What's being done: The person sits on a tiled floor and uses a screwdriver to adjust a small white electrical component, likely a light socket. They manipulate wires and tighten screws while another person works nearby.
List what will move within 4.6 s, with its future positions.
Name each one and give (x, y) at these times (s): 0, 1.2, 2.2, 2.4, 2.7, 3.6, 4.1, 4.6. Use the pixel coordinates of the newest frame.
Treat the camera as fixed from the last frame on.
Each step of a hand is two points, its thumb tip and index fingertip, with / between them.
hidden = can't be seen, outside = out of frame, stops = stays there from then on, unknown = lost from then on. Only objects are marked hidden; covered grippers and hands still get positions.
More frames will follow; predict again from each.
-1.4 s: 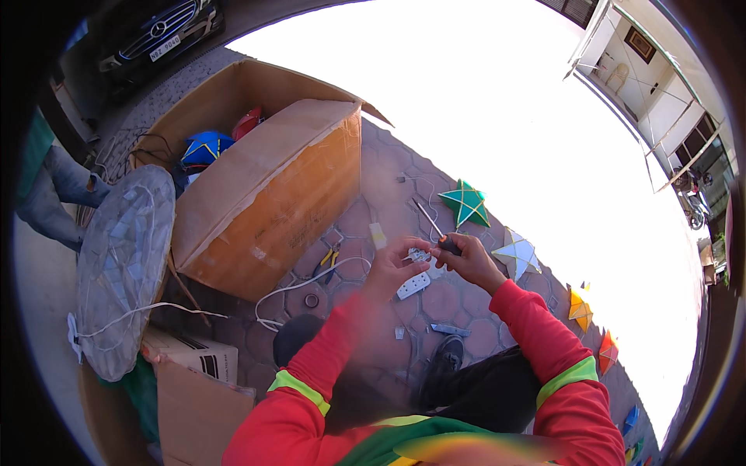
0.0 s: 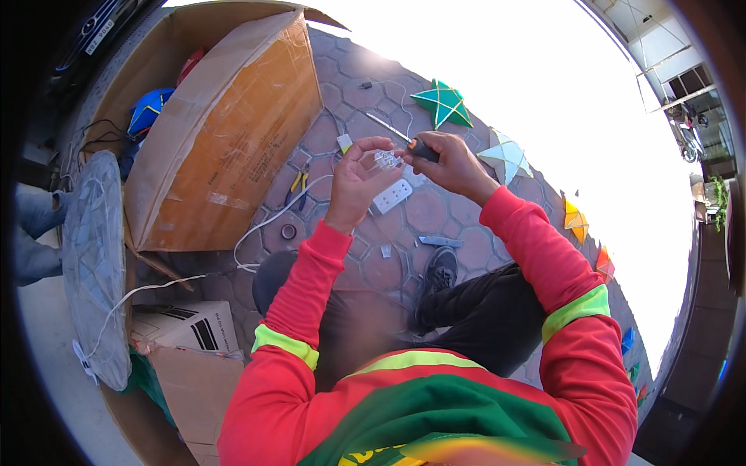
black and orange screwdriver: (410, 142) (435, 118) (451, 220) (451, 222) (451, 225) (444, 222) (446, 223) (463, 225)
small clear electrical plug: (387, 160) (383, 175) (370, 264) (371, 263) (369, 265) (369, 265) (370, 261) (370, 204)
left hand: (400, 175)/(388, 141) (380, 182)/(384, 169) (369, 264)/(366, 259) (370, 264)/(366, 257) (362, 261)/(358, 254) (365, 253)/(356, 251) (372, 266)/(363, 259) (379, 203)/(376, 196)
right hand: (406, 161)/(410, 160) (428, 139)/(429, 129) (457, 226)/(454, 222) (457, 230)/(455, 221) (459, 234)/(458, 224) (452, 231)/(451, 224) (456, 230)/(454, 221) (465, 226)/(464, 223)

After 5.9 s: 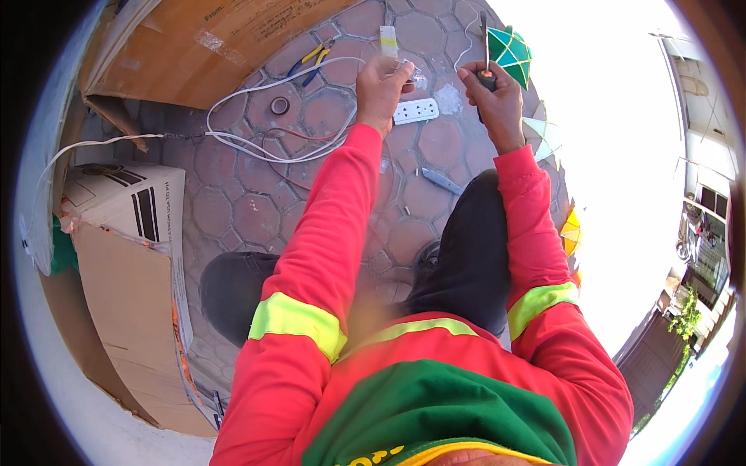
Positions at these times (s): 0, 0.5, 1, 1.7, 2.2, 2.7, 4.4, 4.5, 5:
black and orange screwdriver: (486, 72) (389, 87) (420, 85) (456, 61) (463, 57) (443, 58) (434, 65) (432, 61) (436, 79)
small clear electrical plug: (411, 77) (355, 88) (383, 85) (413, 59) (427, 55) (410, 61) (401, 74) (397, 67) (318, 85)
left hand: (409, 65)/(400, 64) (358, 80)/(345, 85) (388, 96)/(374, 68) (422, 71)/(408, 44) (437, 67)/(424, 43) (425, 76)/(408, 51) (415, 86)/(398, 62) (409, 83)/(392, 59) (310, 86)/(312, 76)
right hand: (463, 71)/(467, 71) (375, 98)/(378, 84) (405, 100)/(405, 87) (432, 72)/(433, 64) (440, 64)/(445, 56) (423, 74)/(430, 62) (414, 80)/(416, 76) (411, 80)/(413, 75) (416, 76)/(416, 76)

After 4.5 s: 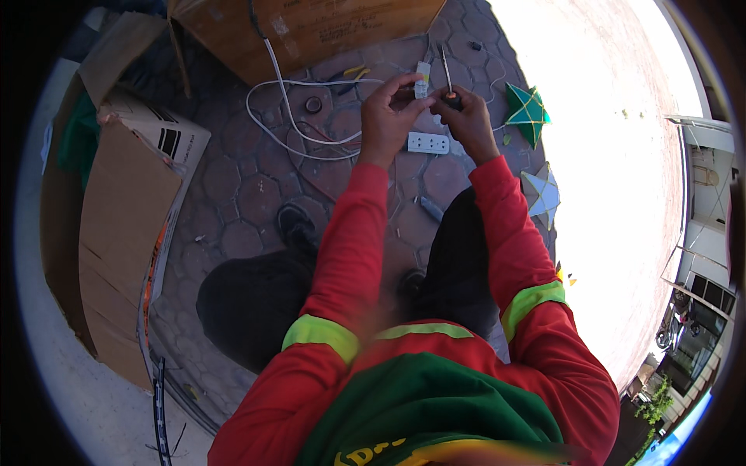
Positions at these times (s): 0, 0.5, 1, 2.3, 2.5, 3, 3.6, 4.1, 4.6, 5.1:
black and orange screwdriver: (451, 93) (453, 116) (411, 142) (532, 129) hidden hidden hidden hidden hidden hidden
small clear electrical plug: (421, 89) (354, 91) (370, 150) (109, 38) hidden hidden hidden hidden hidden hidden
white electrical cable: (297, 132) (297, 132) (314, 132) hidden hidden hidden hidden hidden hidden hidden
left hand: (427, 104)/(419, 82) (347, 90)/(350, 83) (368, 149)/(367, 143) (97, 36)/(132, 10) unknown
right hand: (430, 104)/(433, 102) (437, 109)/(436, 110) (398, 141)/(402, 143) (416, 158)/(416, 122) unknown

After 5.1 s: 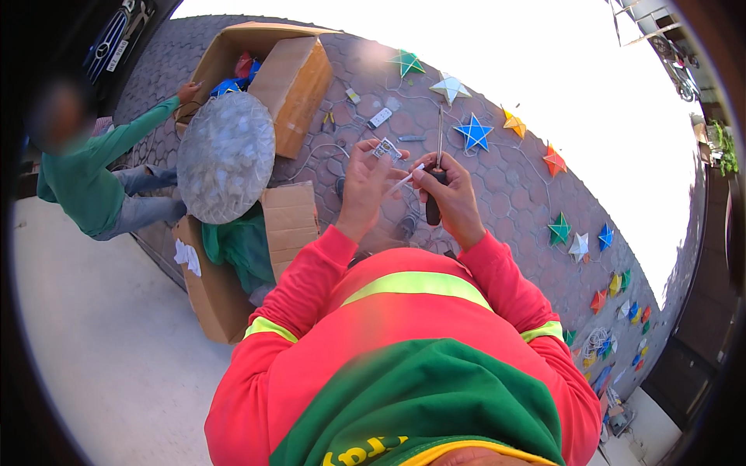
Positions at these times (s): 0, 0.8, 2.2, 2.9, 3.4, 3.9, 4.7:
black and orange screwdriver: (437, 171) (432, 216) (413, 224) (415, 228) (412, 228) (417, 226) (426, 220)
small clear electrical plug: (387, 150) (381, 159) (344, 169) (346, 176) (342, 176) (346, 179) (359, 178)
white electrical cable: (330, 147) (319, 158) (301, 179) (306, 184) (305, 184) (306, 180) (290, 185)
left hand: (388, 158)/(385, 143) (371, 166)/(384, 152) (343, 182)/(355, 147) (344, 194)/(353, 158) (339, 195)/(350, 156) (343, 198)/(351, 162) (356, 190)/(368, 161)
right hand: (411, 177)/(414, 169) (423, 219)/(419, 200) (429, 252)/(417, 215) (431, 255)/(418, 220) (430, 255)/(416, 222) (432, 249)/(420, 215) (449, 227)/(429, 216)

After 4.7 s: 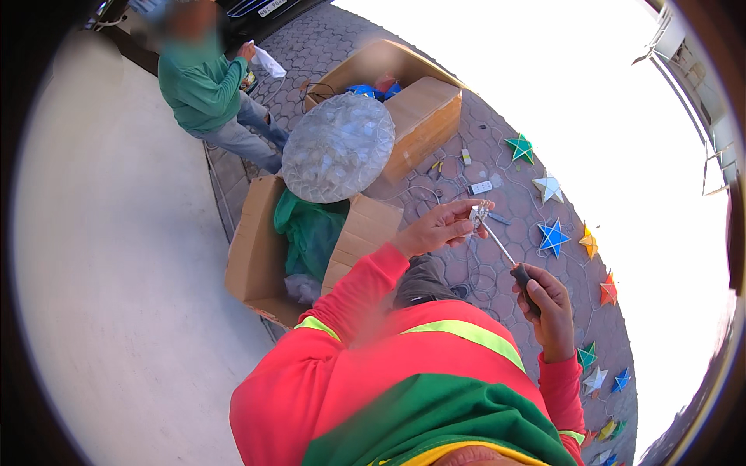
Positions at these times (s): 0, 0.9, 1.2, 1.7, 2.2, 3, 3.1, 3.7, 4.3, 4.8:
black and orange screwdriver: (516, 269) (510, 283) (515, 288) (516, 280) (529, 269) (529, 266) (530, 266) (532, 258) (548, 228) (552, 222)
small clear electrical plug: (478, 213) (470, 225) (470, 235) (466, 230) (473, 228) (479, 217) stops
white electrical cable: (421, 190) (451, 192) (457, 195) (457, 195) (456, 191) (463, 185) stops
left hand: (474, 221)/(489, 204) (466, 239)/(483, 216) (466, 249)/(481, 230) (464, 244)/(475, 227) (470, 241)/(483, 224) (478, 231)/(488, 205) (478, 232)/(490, 205) (478, 228)/(492, 205) (481, 225)/(489, 202) (481, 223)/(489, 201)
right hand: (532, 281)/(518, 268) (526, 297)/(510, 283) (524, 304)/(517, 287) (530, 298)/(526, 280) (541, 282)/(548, 265) (555, 269)/(537, 270) (554, 269)/(537, 270) (547, 284)/(554, 264) (562, 247)/(591, 216) (570, 239)/(599, 209)

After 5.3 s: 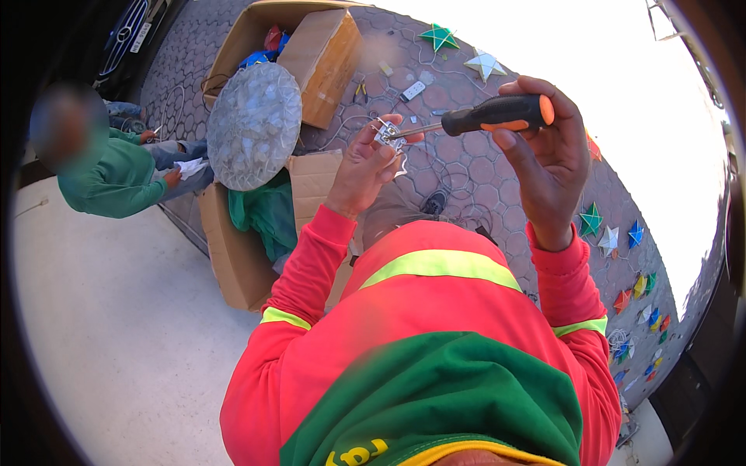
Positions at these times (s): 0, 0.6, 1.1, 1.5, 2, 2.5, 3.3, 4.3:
left hand: (392, 146)/(396, 115) (395, 152)/(399, 122) (399, 155)/(403, 125) (398, 153)/(406, 126) (398, 157)/(403, 127) stops
right hand: (494, 132)/(520, 81) (504, 131)/(520, 84) (506, 124)/(516, 68) (496, 121)/(510, 63) (491, 127)/(500, 75) (497, 120)/(509, 60) (488, 117)/(501, 57) (482, 120)/(500, 53)

